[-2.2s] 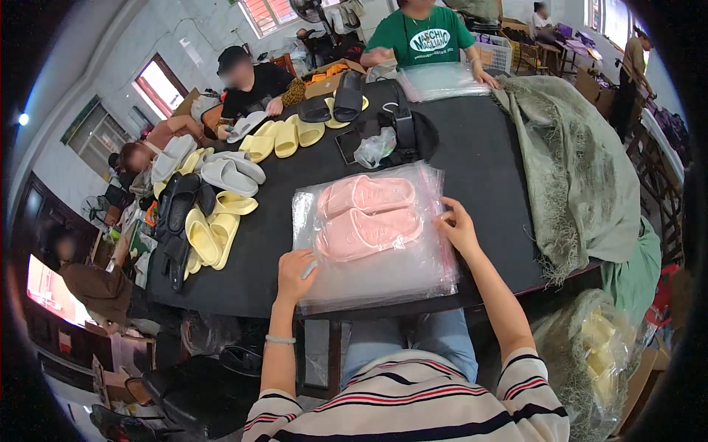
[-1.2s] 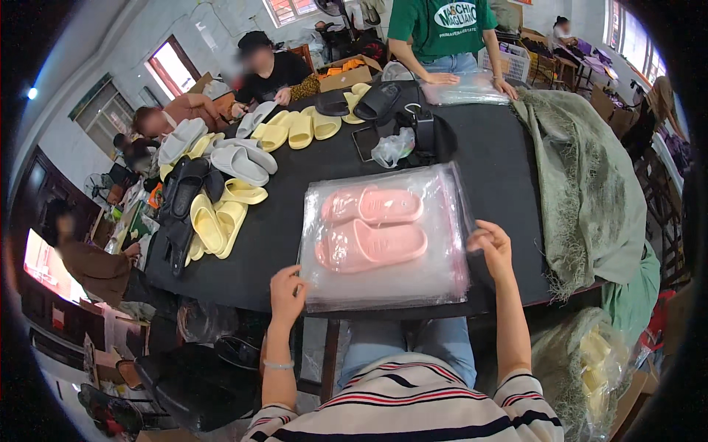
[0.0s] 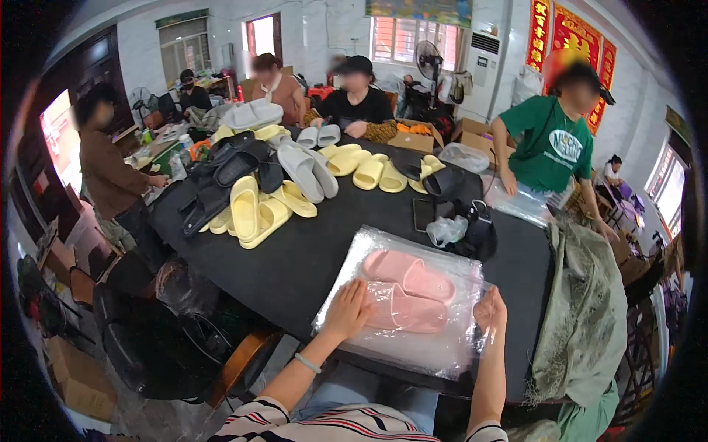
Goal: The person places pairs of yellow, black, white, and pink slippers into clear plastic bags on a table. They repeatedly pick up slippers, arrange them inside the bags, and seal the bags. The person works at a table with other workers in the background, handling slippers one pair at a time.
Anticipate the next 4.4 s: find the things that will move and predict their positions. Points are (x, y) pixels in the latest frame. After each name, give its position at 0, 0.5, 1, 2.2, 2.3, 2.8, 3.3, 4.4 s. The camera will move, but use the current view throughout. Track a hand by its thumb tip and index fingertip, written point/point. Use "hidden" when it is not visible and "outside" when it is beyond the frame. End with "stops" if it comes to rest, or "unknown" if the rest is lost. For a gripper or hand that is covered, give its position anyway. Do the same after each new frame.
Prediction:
pair of pink slippers: (405, 292) (404, 291) (394, 286) (533, 307) (492, 309) (496, 358) (460, 302) (411, 283)
left hand: (370, 306)/(361, 282) (366, 306)/(359, 282) (369, 306)/(358, 280) (379, 313)/(364, 284) (379, 313)/(365, 284) (375, 309)/(365, 284) (365, 302)/(359, 281) (423, 293)/(416, 276)
right hand: (494, 290)/(490, 295) (415, 318)/(420, 288) (395, 296)/(399, 283) (533, 309)/(533, 299) (493, 307)/(490, 297) (498, 370)/(501, 357) (466, 317)/(478, 302) (443, 341)/(449, 328)

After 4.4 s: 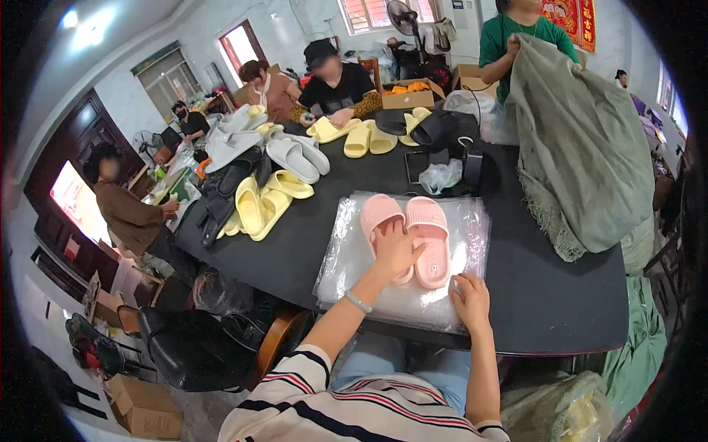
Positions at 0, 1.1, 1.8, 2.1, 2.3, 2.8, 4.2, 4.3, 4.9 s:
pair of pink slippers: (406, 238) (239, 167) (244, 177) stops
large green woven sack: (581, 149) (581, 149) (581, 149) (581, 149) (581, 149) (581, 149) (623, 144) (625, 149) (628, 156)
bagged pair of gray-white slippers: hidden hidden hidden hidden hidden hidden (549, 202) (549, 202) (502, 233)
left hand: (421, 245)/(412, 229) (264, 177)/(266, 170) (361, 244)/(353, 227) stops
right hand: (454, 293)/(457, 278) (455, 293)/(459, 280) (454, 293)/(457, 282) (453, 293)/(455, 282) (453, 293)/(456, 280) (495, 252)/(514, 224) (608, 250)/(620, 245) (624, 256)/(633, 251) (519, 287)/(541, 260)

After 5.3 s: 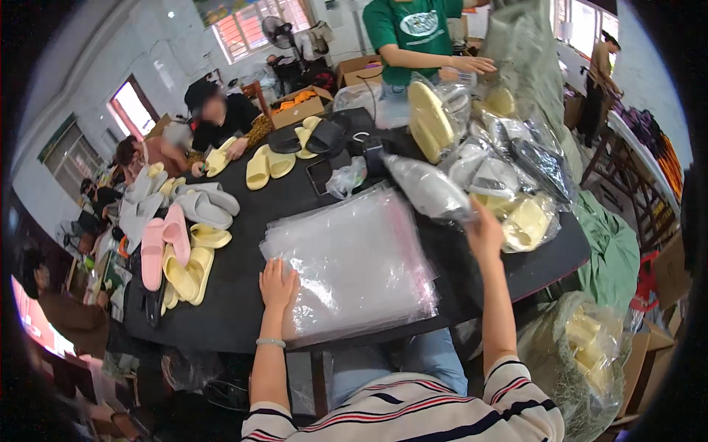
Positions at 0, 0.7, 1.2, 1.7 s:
bagged pair of gray-white slippers: (429, 190) (351, 264) (352, 269) (344, 276)
left hand: (294, 273)/(279, 259) (295, 277)/(277, 259) (271, 273)/(268, 266) (272, 275)/(263, 269)
right hand: (473, 222)/(473, 201) (383, 172)/(380, 160) (414, 209)/(411, 205) (408, 213)/(408, 209)

